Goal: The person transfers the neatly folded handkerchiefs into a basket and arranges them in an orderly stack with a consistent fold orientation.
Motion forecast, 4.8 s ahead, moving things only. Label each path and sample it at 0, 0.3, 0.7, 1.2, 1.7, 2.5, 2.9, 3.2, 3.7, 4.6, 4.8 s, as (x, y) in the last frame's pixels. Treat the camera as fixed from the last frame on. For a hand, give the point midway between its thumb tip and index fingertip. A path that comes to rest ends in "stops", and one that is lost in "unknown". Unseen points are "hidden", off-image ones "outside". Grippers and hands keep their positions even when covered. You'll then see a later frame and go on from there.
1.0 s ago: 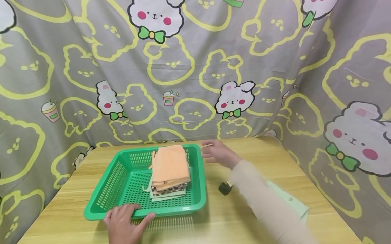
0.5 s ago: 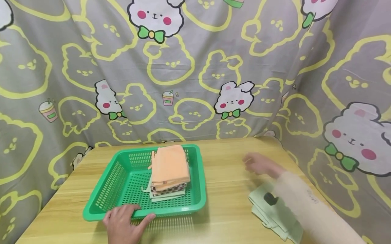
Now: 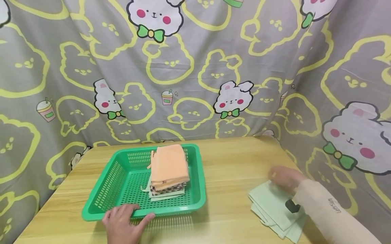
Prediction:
folded light green handkerchief: (278, 211) (278, 211) (255, 196) (246, 181) (243, 164) (243, 156) (240, 151) (237, 148) (230, 144) (217, 138) (212, 138)
right hand: (272, 181) (282, 194) (266, 184) (254, 168) (255, 158) (251, 145) (248, 140) (244, 137) (238, 133) (224, 126) (219, 126)

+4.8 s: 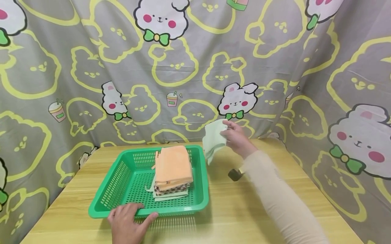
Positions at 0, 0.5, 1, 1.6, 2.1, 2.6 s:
folded light green handkerchief: (214, 139) (204, 137) (184, 140) (167, 155) (168, 165) hidden
right hand: (222, 127) (208, 127) (190, 130) (176, 147) (181, 163) unknown

